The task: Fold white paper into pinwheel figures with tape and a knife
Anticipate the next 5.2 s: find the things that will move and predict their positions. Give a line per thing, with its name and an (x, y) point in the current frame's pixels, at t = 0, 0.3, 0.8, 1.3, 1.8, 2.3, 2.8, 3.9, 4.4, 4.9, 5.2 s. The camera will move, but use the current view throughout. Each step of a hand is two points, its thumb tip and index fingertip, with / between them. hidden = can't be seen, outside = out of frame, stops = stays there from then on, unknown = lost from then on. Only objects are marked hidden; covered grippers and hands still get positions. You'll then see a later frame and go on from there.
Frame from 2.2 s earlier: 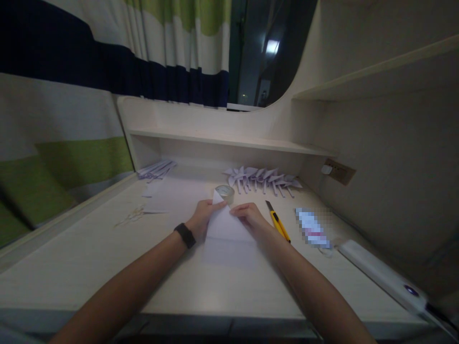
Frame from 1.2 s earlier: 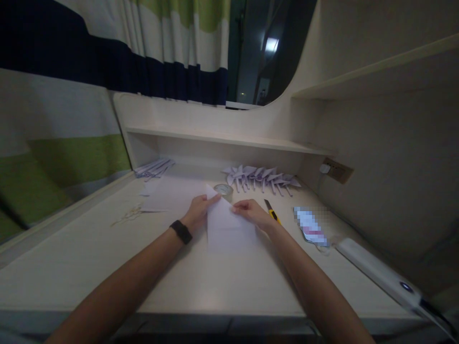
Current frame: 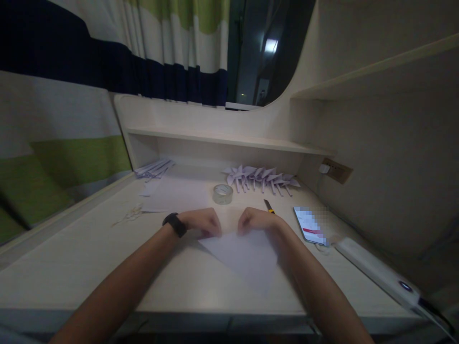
folded white paper sheet: (247, 254) (247, 246) (241, 252) (225, 249) (226, 188) (233, 204) (233, 207) (214, 199) (226, 211) (227, 211) (225, 221)
left hand: (220, 236)/(217, 240) (203, 228)/(202, 229) (231, 232)/(226, 235) (216, 229)/(215, 230) (215, 193)/(214, 195) (221, 197)/(222, 196) (216, 203)/(215, 203) (219, 191)/(218, 185) (228, 207)/(228, 207) (230, 207)/(227, 207) (234, 208)/(231, 210)
right hand: (242, 236)/(240, 236) (244, 230)/(244, 230) (237, 233)/(234, 233) (251, 231)/(247, 232) (254, 188)/(247, 193) (238, 206)/(237, 205) (242, 209)/(239, 204) (233, 200)/(231, 188) (235, 200)/(234, 197) (237, 197)/(238, 197) (237, 195)/(237, 200)

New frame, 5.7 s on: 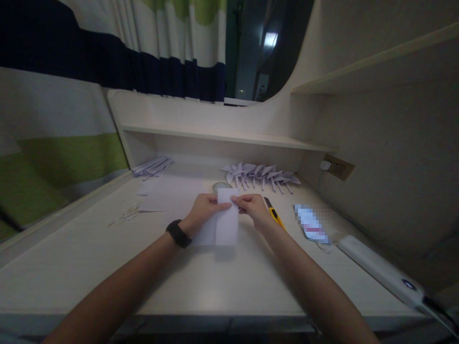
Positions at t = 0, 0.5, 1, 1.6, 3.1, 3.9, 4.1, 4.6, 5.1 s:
folded white paper sheet: (219, 225) (216, 219) (212, 219) (210, 217) (215, 224) (236, 215) (236, 222) (250, 215) (233, 226)
left hand: (232, 204)/(229, 206) (227, 202)/(221, 205) (221, 201)/(216, 203) (218, 198)/(215, 200) (211, 195)/(207, 199) (223, 208)/(223, 209) (228, 215)/(224, 221) (221, 220)/(221, 222) (224, 217)/(216, 223)
right hand: (232, 198)/(232, 205) (225, 210)/(230, 217) (224, 217)/(235, 222) (226, 222)/(228, 224) (229, 215)/(229, 215) (240, 199)/(247, 202) (238, 204)/(240, 205) (253, 198)/(257, 198) (236, 209)/(236, 208)

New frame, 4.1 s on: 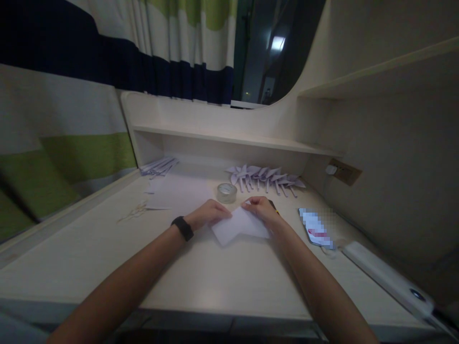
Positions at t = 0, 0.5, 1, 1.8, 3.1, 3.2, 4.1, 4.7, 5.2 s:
folded white paper sheet: (240, 224) (254, 217) (237, 227) (230, 238) (239, 223) (234, 229) (228, 238) (239, 221) (237, 225)
left hand: (232, 216)/(228, 222) (225, 220)/(225, 223) (229, 218)/(220, 224) (224, 219)/(221, 223) (217, 206)/(216, 211) (225, 214)/(219, 221) (221, 225)/(219, 228) (229, 225)/(235, 219) (230, 242)/(236, 220)
right hand: (242, 206)/(244, 207) (258, 200)/(261, 201) (240, 210)/(240, 210) (248, 223)/(246, 225) (245, 208)/(248, 213) (239, 212)/(241, 216) (257, 225)/(254, 228) (274, 217)/(280, 213) (276, 217)/(278, 213)

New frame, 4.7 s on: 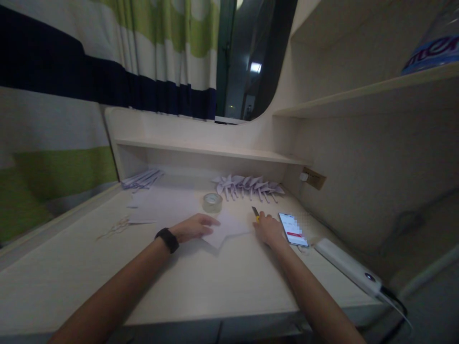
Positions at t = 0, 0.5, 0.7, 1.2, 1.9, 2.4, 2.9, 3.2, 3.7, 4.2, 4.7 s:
folded white paper sheet: (224, 227) (222, 231) (219, 238) (222, 238) (221, 241) (223, 241) (220, 238) stops
yellow utility knife: (258, 219) (258, 219) (257, 221) (246, 224) (236, 232) (235, 233) (239, 233) (240, 235) (242, 236) (239, 236) (238, 235)
left hand: (215, 232)/(221, 226) (216, 248)/(222, 227) (214, 248)/(215, 240) (222, 249)/(219, 227) (223, 248)/(212, 234) (224, 248)/(213, 234) (214, 226)/(209, 230) (213, 225)/(206, 228) (212, 226)/(206, 229) stops
right hand: (257, 222)/(262, 218) (259, 222)/(260, 218) (259, 222)/(259, 218) (253, 229)/(248, 227) (241, 235)/(238, 234) (240, 237)/(237, 235) (240, 238)/(239, 239) (243, 236)/(238, 235) (251, 238)/(243, 238) (237, 241)/(237, 240) (238, 240)/(236, 230)

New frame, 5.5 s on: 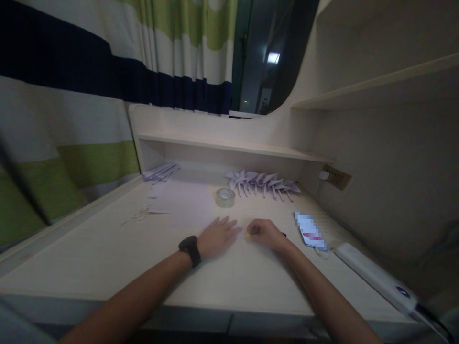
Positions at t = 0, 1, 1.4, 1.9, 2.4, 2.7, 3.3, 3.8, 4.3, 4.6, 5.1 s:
yellow utility knife: (250, 236) (249, 235) (248, 235) (248, 235) (248, 234) (248, 234) (252, 238) (252, 233) (254, 223) (256, 219) (260, 213)
right hand: (249, 239)/(248, 234) (249, 237)/(244, 236) (248, 236)/(243, 234) (248, 238)/(243, 237) (247, 237)/(242, 235) (248, 237)/(242, 234) (252, 242)/(247, 240) (251, 237)/(248, 235) (255, 226)/(250, 223) (257, 222)/(252, 219) (261, 215)/(258, 213)

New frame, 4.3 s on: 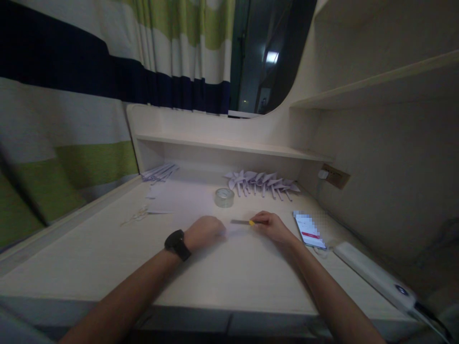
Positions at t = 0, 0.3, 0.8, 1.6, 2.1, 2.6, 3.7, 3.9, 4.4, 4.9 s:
folded white paper sheet: (231, 233) (232, 234) (231, 230) (225, 210) (226, 210) (225, 211) (231, 227) (232, 228) (230, 228) (229, 229)
yellow utility knife: (253, 223) (255, 218) (259, 213) (252, 218) (248, 218) (248, 218) (247, 230) (246, 232) stops
right hand: (254, 226)/(249, 223) (256, 221)/(251, 218) (260, 215)/(257, 212) (253, 222)/(248, 218) (248, 222)/(245, 218) (248, 222)/(246, 217) (247, 233)/(243, 230) (246, 235)/(242, 232) (243, 235)/(240, 231) (242, 235)/(239, 231)

